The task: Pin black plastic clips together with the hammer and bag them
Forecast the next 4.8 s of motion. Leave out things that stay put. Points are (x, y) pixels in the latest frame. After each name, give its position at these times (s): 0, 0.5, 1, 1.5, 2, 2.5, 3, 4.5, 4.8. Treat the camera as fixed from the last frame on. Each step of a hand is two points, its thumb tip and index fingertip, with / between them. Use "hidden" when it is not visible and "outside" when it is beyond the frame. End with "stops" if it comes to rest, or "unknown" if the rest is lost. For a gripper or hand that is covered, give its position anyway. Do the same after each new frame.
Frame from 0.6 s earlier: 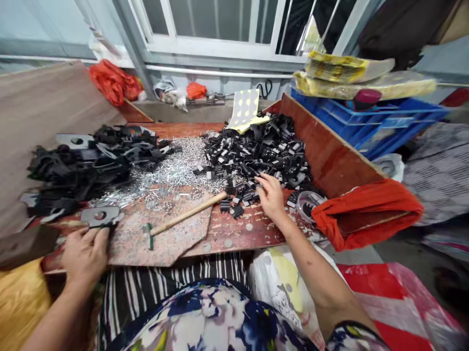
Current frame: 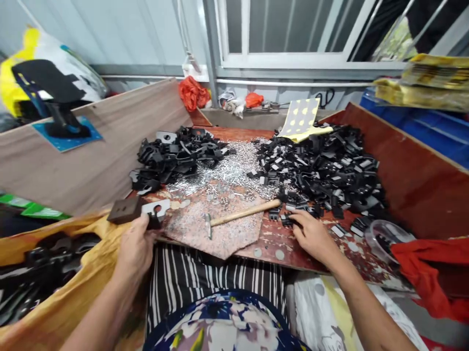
black plastic plate with round hole: (172, 211) (166, 224) (201, 237) (208, 217) (205, 218) (188, 212) (213, 228) (189, 218) (188, 227)
small black plastic clip: hidden (286, 220) (289, 207) (210, 226) (204, 228) (188, 221) (211, 243) (181, 233) (180, 244)
right hand: (295, 224)/(288, 219) (292, 224)/(288, 215) (286, 211)/(281, 204) (219, 222)/(206, 220) (213, 230)/(198, 219) (226, 186)/(227, 190) (220, 237)/(223, 244) (189, 227)/(185, 232) (186, 239)/(186, 245)

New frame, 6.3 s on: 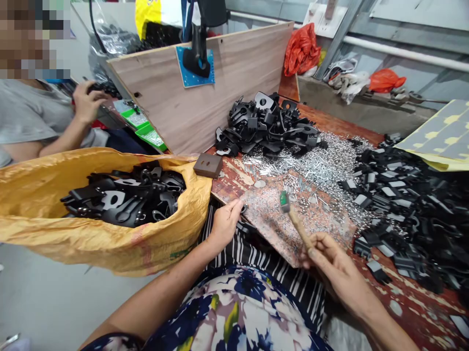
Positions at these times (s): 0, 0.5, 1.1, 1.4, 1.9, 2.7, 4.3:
wooden-handled hammer with green head: (299, 226) (302, 218) (269, 217) (288, 219) (300, 228) stops
black plastic plate with round hole: (243, 216) (241, 213) (241, 217) (252, 221) (256, 215) hidden hidden
black plastic plate with round hole: hidden hidden hidden hidden hidden (293, 218) (297, 234)
left hand: (241, 203)/(242, 216) (238, 201)/(240, 216) (239, 202)/(240, 216) (251, 207)/(254, 205) (265, 215)/(263, 212) (287, 235)/(276, 235) (294, 235)/(281, 228)
right hand: (307, 249)/(302, 250) (306, 241)/(303, 214) (285, 233)/(276, 214) (275, 247)/(272, 225) (380, 170)/(363, 158) (313, 242)/(300, 236) (465, 321)/(455, 305)

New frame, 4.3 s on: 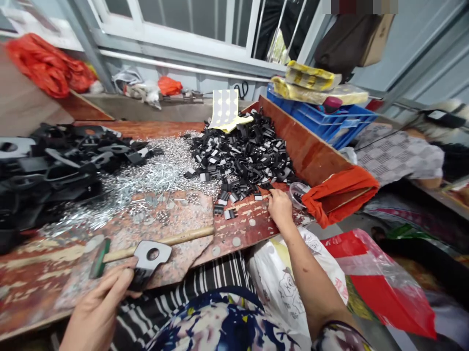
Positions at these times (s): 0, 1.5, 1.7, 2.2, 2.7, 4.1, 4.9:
black plastic plate with round hole: (150, 257) (122, 272) (88, 284) (71, 301) (95, 288) (41, 301) outside
small black plastic clip: (265, 193) (142, 281) (109, 291) (99, 308) (118, 307) (77, 312) outside
left hand: (130, 271)/(136, 267) (137, 279)/(150, 281) (107, 289)/(121, 292) (93, 304)/(103, 313) (129, 302)/(116, 319) (71, 289)/(95, 290) (76, 347)/(73, 336)
right hand: (270, 199)/(267, 194) (157, 275)/(131, 277) (160, 233)/(145, 232) (165, 201)/(162, 204) (135, 298)/(145, 290) (93, 286)/(97, 291) (104, 313)/(102, 325)

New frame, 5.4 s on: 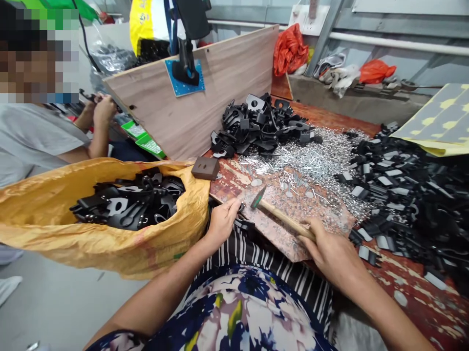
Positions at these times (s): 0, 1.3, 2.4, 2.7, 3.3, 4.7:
wooden-handled hammer with green head: (287, 220) (303, 225) stops
black plastic plate with round hole: (242, 216) hidden hidden hidden (162, 204) (162, 204)
black plastic plate with round hole: hidden hidden (291, 232) (293, 247) (310, 242) (294, 224)
small black plastic clip: hidden hidden hidden (377, 256) (343, 236) (287, 234)
left hand: (239, 202)/(239, 215) (164, 222)/(164, 203) (282, 235)/(274, 234) (285, 235)/(280, 234) (307, 252)/(298, 255) (290, 238)/(290, 240)
right hand: (304, 235)/(302, 225) (277, 166)/(275, 162) (354, 246)/(336, 236) (382, 261)/(389, 266) (357, 247)/(340, 233) (336, 234)/(322, 224)

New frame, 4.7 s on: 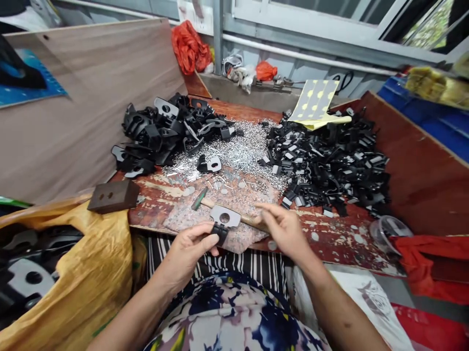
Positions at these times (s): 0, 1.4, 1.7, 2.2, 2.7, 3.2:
wooden-handled hammer with green head: (240, 217) (240, 217) (240, 217) (240, 217) (240, 217) (227, 212)
black plastic plate with round hole: (224, 220) (204, 219) (195, 216) (196, 214) (196, 222) (164, 247)
small black plastic clip: (219, 233) (195, 231) (185, 229) (189, 232) hidden hidden
left hand: (221, 237)/(223, 238) (198, 228)/(190, 242) (189, 225)/(187, 232) (188, 216)/(196, 222) (190, 226)/(192, 236) (151, 239)/(163, 234)
right hand: (260, 213)/(250, 208) (248, 182)/(246, 183) (258, 172)/(253, 174) (200, 221)/(196, 222) (196, 240)/(188, 245) (231, 218)/(235, 214)

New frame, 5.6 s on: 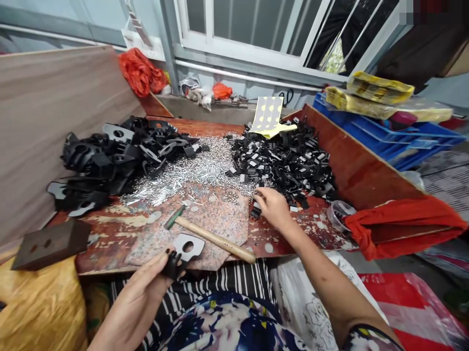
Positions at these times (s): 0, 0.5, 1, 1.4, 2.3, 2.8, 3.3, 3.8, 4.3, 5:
wooden-handled hammer with green head: (211, 237) (211, 237) (211, 237) (211, 237) (211, 237) (211, 237) (211, 237) (211, 237) (211, 237) (187, 237)
black plastic plate with round hole: (186, 250) (203, 255) (207, 232) (176, 242) (188, 237) (168, 239) (160, 237) (167, 241) (165, 257) (136, 270)
small black plastic clip: (258, 198) (262, 199) (202, 251) (168, 257) (175, 252) (141, 260) (132, 267) (135, 273) (139, 279) hidden
small metal pin: hidden hidden hidden hidden hidden (205, 193) (153, 253) hidden hidden hidden
left hand: (172, 255)/(177, 250) (199, 263)/(197, 271) (206, 245)/(208, 250) (175, 254)/(179, 259) (187, 239)/(178, 260) (157, 248)/(156, 259) (150, 242)/(159, 250) (157, 248)/(162, 254) (152, 276)/(154, 266) (124, 258)/(143, 265)
right hand: (252, 201)/(250, 197) (259, 200)/(253, 197) (216, 241)/(200, 239) (199, 222)/(188, 227) (205, 225)/(199, 228) (216, 198)/(211, 198) (164, 247)/(161, 254) (164, 269)/(157, 279) (175, 264)/(171, 275) (207, 242)/(191, 232)

